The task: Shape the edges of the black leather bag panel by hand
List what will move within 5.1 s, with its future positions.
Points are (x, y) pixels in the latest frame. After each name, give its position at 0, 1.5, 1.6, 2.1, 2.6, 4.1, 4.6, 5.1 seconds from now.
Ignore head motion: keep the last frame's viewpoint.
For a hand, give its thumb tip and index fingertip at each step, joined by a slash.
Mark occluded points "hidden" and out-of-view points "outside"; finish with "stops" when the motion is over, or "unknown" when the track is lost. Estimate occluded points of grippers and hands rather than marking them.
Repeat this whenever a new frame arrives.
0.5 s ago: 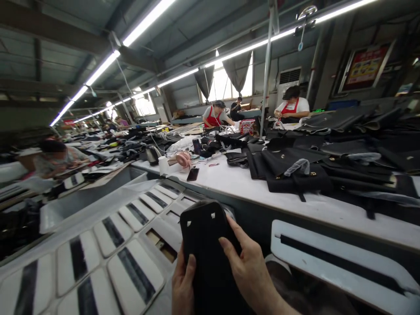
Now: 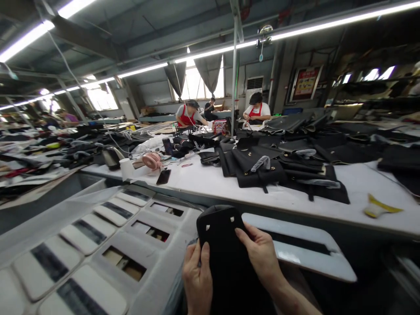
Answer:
black leather bag panel with metal studs: (228, 262) (226, 236) (226, 235) (230, 236) (233, 241) (223, 261) (230, 272) (229, 264)
left hand: (206, 247)/(210, 245) (213, 205)/(226, 205) (214, 205)/(227, 205) (229, 227)/(229, 209) (229, 222)/(230, 218) (231, 225)/(236, 219) (239, 230)/(241, 225) (241, 216)/(236, 226)
right hand: (236, 229)/(234, 220) (236, 218)/(234, 216) (237, 218)/(235, 216) (236, 229)/(230, 212) (236, 227)/(235, 221) (232, 226)/(227, 233) (241, 245)/(233, 253) (238, 238)/(233, 238)

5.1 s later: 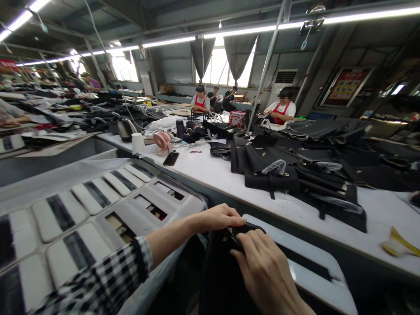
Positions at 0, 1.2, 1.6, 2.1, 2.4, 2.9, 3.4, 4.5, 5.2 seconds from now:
black leather bag panel with metal studs: (226, 273) (224, 280) (226, 276) (235, 276) (238, 304) (229, 282) (227, 258) (247, 244) (242, 243)
left hand: (249, 224)/(240, 233) (248, 237)/(246, 236) (243, 233)/(243, 227) (245, 236)/(244, 229) (247, 234)/(247, 228) (209, 204)/(231, 204) (230, 230)/(226, 206) (238, 217)/(232, 208) (235, 216)/(233, 209)
right hand: (241, 246)/(236, 246) (237, 262)/(230, 273) (241, 240)/(236, 246) (231, 309)/outside unknown

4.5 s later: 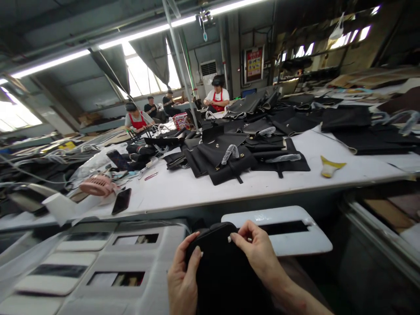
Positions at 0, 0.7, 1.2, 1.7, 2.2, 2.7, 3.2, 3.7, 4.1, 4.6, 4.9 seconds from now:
black leather bag panel with metal studs: (222, 273) (216, 277) (214, 282) (209, 284) (208, 293) (210, 313) outside outside (201, 306) (194, 306) (193, 309)
left hand: (200, 247)/(195, 235) (198, 247)/(196, 235) (186, 253)/(189, 245) (194, 253)/(193, 235) (197, 256)/(197, 258) (204, 262)/(196, 259) (190, 258)/(184, 262) (188, 256)/(183, 262) (177, 300)/(169, 284) (162, 298)/(175, 295) (161, 297)/(175, 293)
right hand: (232, 232)/(241, 241) (220, 234)/(225, 236) (217, 236)/(223, 236) (212, 243)/(220, 245) (209, 249)/(210, 233) (203, 255)/(202, 252) (211, 279)/(220, 273) (201, 275)/(216, 281) (205, 268)/(216, 267) (197, 276)/(211, 268) (197, 273)/(210, 270)

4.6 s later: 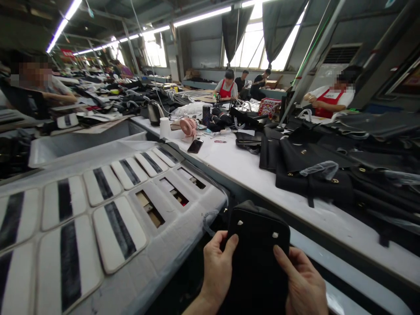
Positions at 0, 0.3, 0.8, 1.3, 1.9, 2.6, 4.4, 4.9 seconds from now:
black leather bag panel with metal studs: (258, 262) (256, 264) (258, 268) (269, 269) (246, 266) (229, 273) (236, 283) (219, 254)
left hand: (236, 235)/(238, 240) (233, 232)/(238, 239) (244, 226)/(242, 234) (251, 221)/(249, 222) (228, 208)/(229, 207) (188, 238)/(180, 223) unknown
right hand: (276, 248)/(279, 252) (275, 246)/(278, 253) (282, 246)/(283, 255) (285, 238)/(286, 243) (279, 244)/(272, 234) (290, 311)/(276, 285) (282, 280)/(271, 257) (241, 239)/(239, 231)

